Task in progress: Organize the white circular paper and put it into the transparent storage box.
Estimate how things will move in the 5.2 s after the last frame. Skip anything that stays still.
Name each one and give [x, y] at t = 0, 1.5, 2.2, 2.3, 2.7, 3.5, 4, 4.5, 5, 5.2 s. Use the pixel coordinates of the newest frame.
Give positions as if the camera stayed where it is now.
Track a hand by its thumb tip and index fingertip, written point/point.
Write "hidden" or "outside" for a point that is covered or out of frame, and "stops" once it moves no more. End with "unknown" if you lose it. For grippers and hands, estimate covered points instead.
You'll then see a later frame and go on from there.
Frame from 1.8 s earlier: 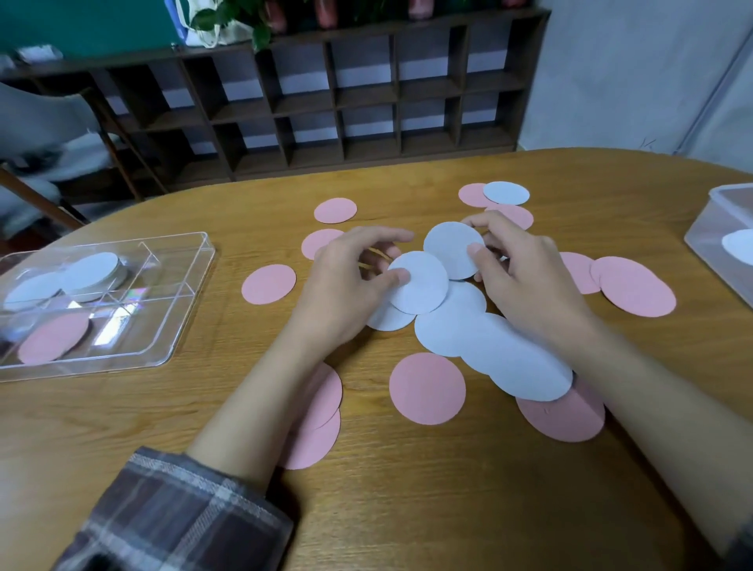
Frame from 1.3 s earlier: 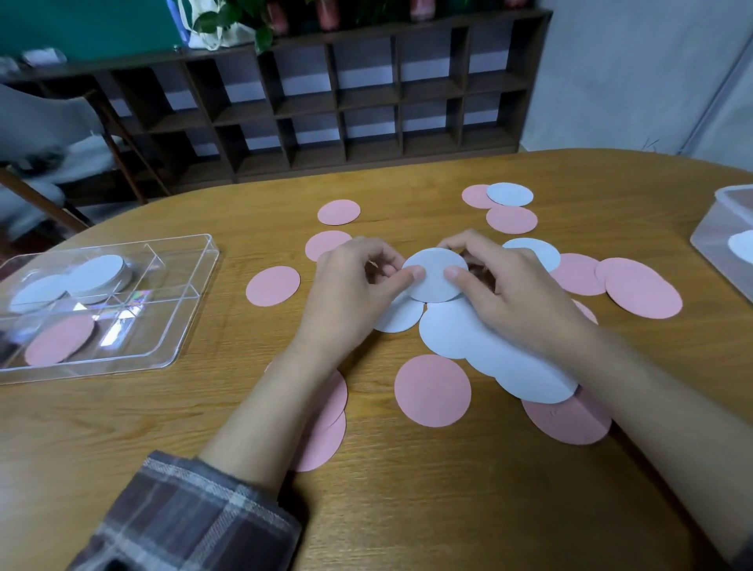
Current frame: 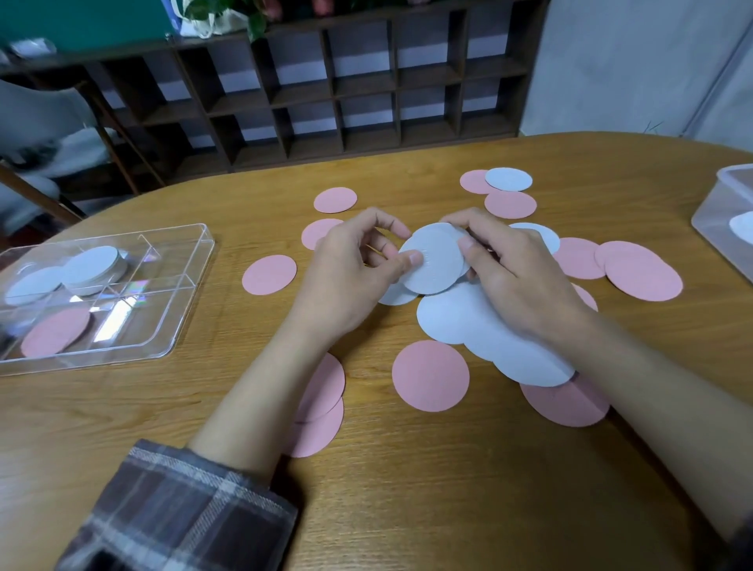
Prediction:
stack of white paper circles: [446, 248] [456, 240] [440, 250] [442, 251] [462, 238] [452, 248] [456, 241] stops
white paper circle: [397, 290] [392, 272] [439, 254] [441, 255] hidden hidden hidden hidden hidden hidden
white paper circle: [447, 317] [447, 317] [447, 317] [447, 317] [449, 318] [432, 259] hidden hidden hidden hidden
white paper circle: [458, 289] [458, 289] [458, 289] [458, 289] [458, 289] [458, 289] [460, 295] [438, 284] [422, 281] [426, 271]
left hand: [419, 256]/[405, 241] [386, 252]/[396, 242] [417, 247]/[401, 249] [423, 250]/[406, 251] [455, 313]/[443, 282] [415, 249]/[407, 248] [446, 284]/[417, 280] [453, 299]/[436, 286] [415, 285]/[419, 256] [407, 261]/[419, 236]
right hand: [468, 238]/[441, 233] [480, 234]/[460, 224] [456, 242]/[437, 226] [458, 244]/[442, 230] [481, 231]/[466, 221] [478, 232]/[449, 232] [472, 236]/[457, 226] [480, 233]/[466, 222] [480, 234]/[464, 222] [479, 232]/[455, 220]

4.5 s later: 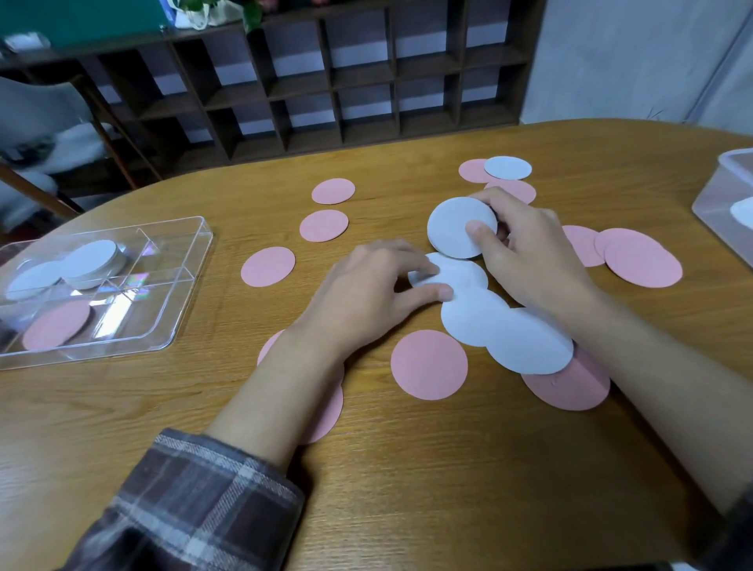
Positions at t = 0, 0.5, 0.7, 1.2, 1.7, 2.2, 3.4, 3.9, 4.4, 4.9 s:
stack of white paper circles: [461, 227] [462, 228] [457, 227] [436, 240] [470, 215] [467, 224] [433, 237] [438, 237] [461, 226] [463, 225]
white paper circle: [437, 272] [421, 270] [424, 259] [433, 245] hidden hidden hidden hidden hidden hidden
white paper circle: [467, 277] [467, 277] [467, 277] [467, 277] [457, 279] [439, 281] [430, 244] [434, 244] hidden hidden
white paper circle: [474, 317] [474, 317] [474, 317] [474, 317] [474, 317] [474, 317] [474, 317] [474, 317] [474, 317] [457, 309]
left hand: [451, 287]/[435, 275] [414, 274]/[417, 245] [405, 250]/[418, 224] [417, 242]/[412, 237] [444, 276]/[451, 258] [443, 287]/[435, 270] [410, 231]/[412, 219] [409, 236]/[413, 246] [449, 265]/[432, 224] [459, 302]/[449, 279]
right hand: [478, 222]/[464, 210] [478, 222]/[462, 210] [477, 220]/[453, 208] [449, 234]/[430, 220] [487, 209]/[474, 189] [483, 218]/[465, 196] [453, 235]/[435, 202] [457, 237]/[441, 204] [480, 223]/[465, 207] [482, 221]/[468, 203]

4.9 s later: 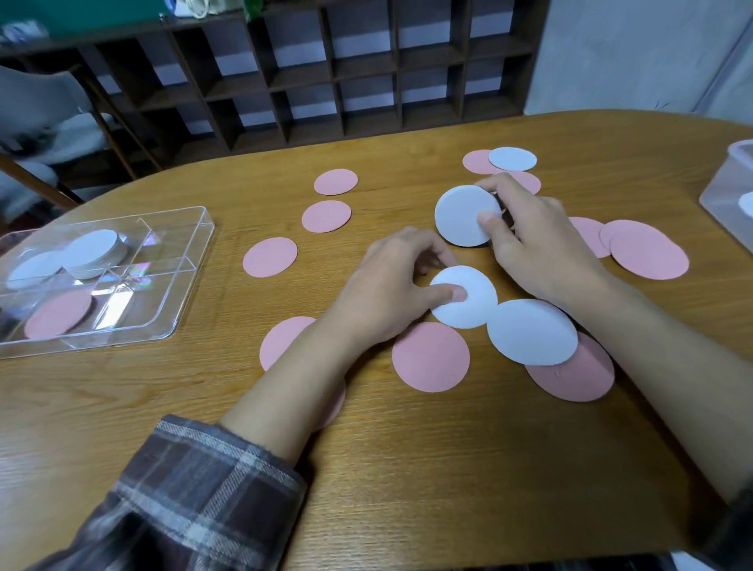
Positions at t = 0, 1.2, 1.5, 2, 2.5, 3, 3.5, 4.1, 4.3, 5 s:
stack of white paper circles: [467, 215] [440, 234] [449, 229] [464, 212] [463, 214] [465, 213] [458, 225] [446, 232] [459, 219] [470, 211]
white paper circle: [464, 297] [439, 239] [449, 233] hidden hidden hidden hidden hidden hidden hidden
white paper circle: [532, 332] [532, 332] [532, 332] [534, 332] [524, 326] [498, 303] [444, 227] [445, 236] hidden hidden
white paper circle: hidden hidden hidden hidden hidden [525, 328] [525, 328] [525, 328] [525, 328] [490, 296]
left hand: [462, 293]/[452, 270] [422, 226]/[419, 218] [439, 231]/[422, 199] [510, 340]/[507, 288] [495, 317]/[516, 287] [477, 300]/[472, 278] [423, 234]/[411, 230] [429, 235]/[412, 228] [489, 283]/[464, 271] [465, 286]/[464, 270]
right hand: [486, 212]/[472, 194] [453, 234]/[442, 189] [463, 229]/[450, 220] [480, 210]/[467, 192] [478, 210]/[468, 194] [481, 209]/[467, 172] [484, 205]/[450, 193] [455, 235]/[446, 217] [468, 222]/[462, 209] [481, 211]/[467, 191]

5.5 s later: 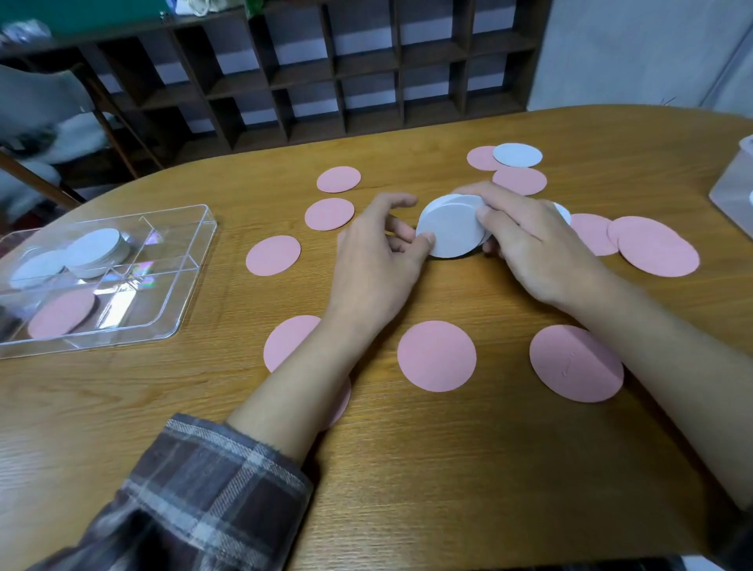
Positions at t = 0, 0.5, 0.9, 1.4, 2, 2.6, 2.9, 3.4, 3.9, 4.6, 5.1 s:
stack of white paper circles: [456, 224] [446, 229] [466, 235] [617, 207] [625, 198] [606, 202] [586, 216] [603, 210] [646, 186] [638, 189] [625, 196]
white paper circle: [449, 230] [446, 235] [464, 241] hidden hidden hidden hidden hidden hidden hidden hidden
white paper circle: [560, 213] [560, 213] [560, 213] [560, 213] [560, 223] [599, 219] [592, 224] [617, 214] hidden hidden hidden
white paper circle: [518, 155] [518, 155] [518, 155] [518, 155] [518, 155] [518, 155] [518, 155] [518, 155] [518, 155] [535, 158] [532, 186]
left hand: [428, 233]/[418, 203] [426, 237]/[426, 245] [444, 241]/[446, 233] [509, 253]/[505, 221] [554, 237]/[539, 227] [545, 216]/[557, 191] [554, 222]/[563, 204] [566, 209]/[552, 209] [532, 174]/[521, 160] [537, 148]/[520, 161] [522, 152]/[528, 156]
right hand: [486, 208]/[450, 204] [449, 238]/[457, 169] [475, 238]/[465, 220] [630, 207]/[624, 184] [643, 200]/[641, 173] [632, 207]/[608, 173] [618, 208]/[594, 174] [621, 211]/[608, 188] [668, 187]/[665, 164] [661, 190]/[660, 168] [650, 196]/[643, 158]

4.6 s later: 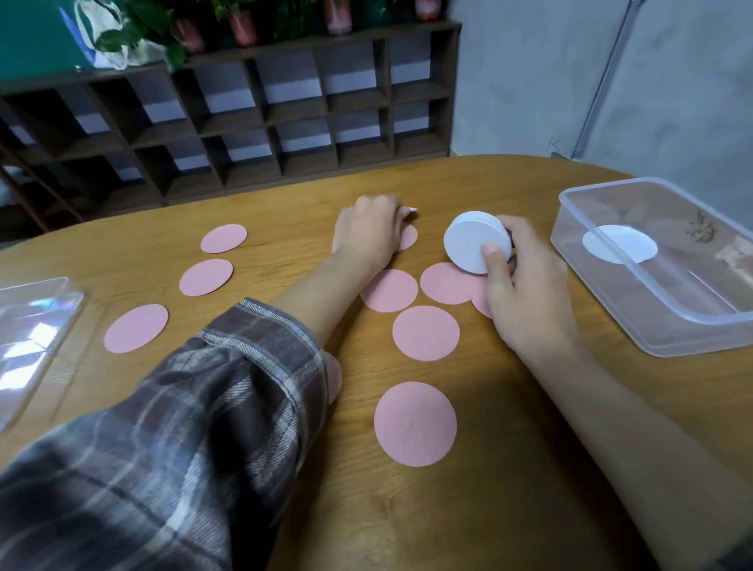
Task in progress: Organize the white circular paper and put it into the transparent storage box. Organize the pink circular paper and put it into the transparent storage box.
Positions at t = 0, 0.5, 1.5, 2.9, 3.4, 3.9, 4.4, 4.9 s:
stack of white paper circles: [476, 241] [464, 249] [417, 279] outside outside outside outside outside
white paper circle: [408, 210] [388, 242] [416, 286] hidden hidden hidden hidden hidden
left hand: [402, 203]/[393, 213] [364, 215]/[375, 217] [398, 279]/[391, 247] outside outside outside outside outside
right hand: [492, 243]/[492, 221] [480, 250]/[474, 214] [428, 282]/[431, 229] outside outside outside outside outside

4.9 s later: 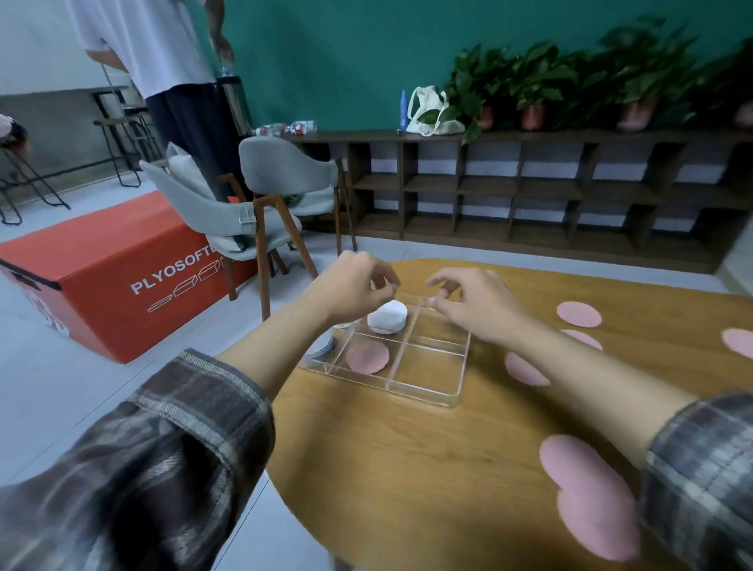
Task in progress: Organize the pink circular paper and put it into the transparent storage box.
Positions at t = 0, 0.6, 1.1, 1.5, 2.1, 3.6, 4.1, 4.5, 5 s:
pink paper circle: [527, 367] [527, 367] [541, 370] [581, 388] [627, 377] [615, 386] [607, 389] [598, 396] [619, 391]
pink paper circle: [591, 489] [591, 489] [591, 489] [591, 489] [598, 494] [620, 392] hidden hidden hidden
pink paper circle: [569, 459] [569, 459] [569, 459] [569, 459] [569, 459] [577, 466] [592, 423] [603, 400] hidden
left hand: [391, 286]/[396, 288] [584, 375]/[576, 364] [559, 379]/[536, 357] [602, 402]/[588, 361] [607, 487]/[594, 438] [597, 472]/[602, 437] [583, 403]/[575, 397] [586, 394]/[574, 391] [621, 510]/[630, 468]
right hand: [429, 297]/[426, 284] [645, 391]/[629, 364] [607, 414]/[599, 391] [604, 414]/[603, 370] [646, 393]/[642, 382] [644, 390]/[626, 382] [638, 394]/[621, 394] [624, 398]/[609, 386] [645, 394]/[630, 381]

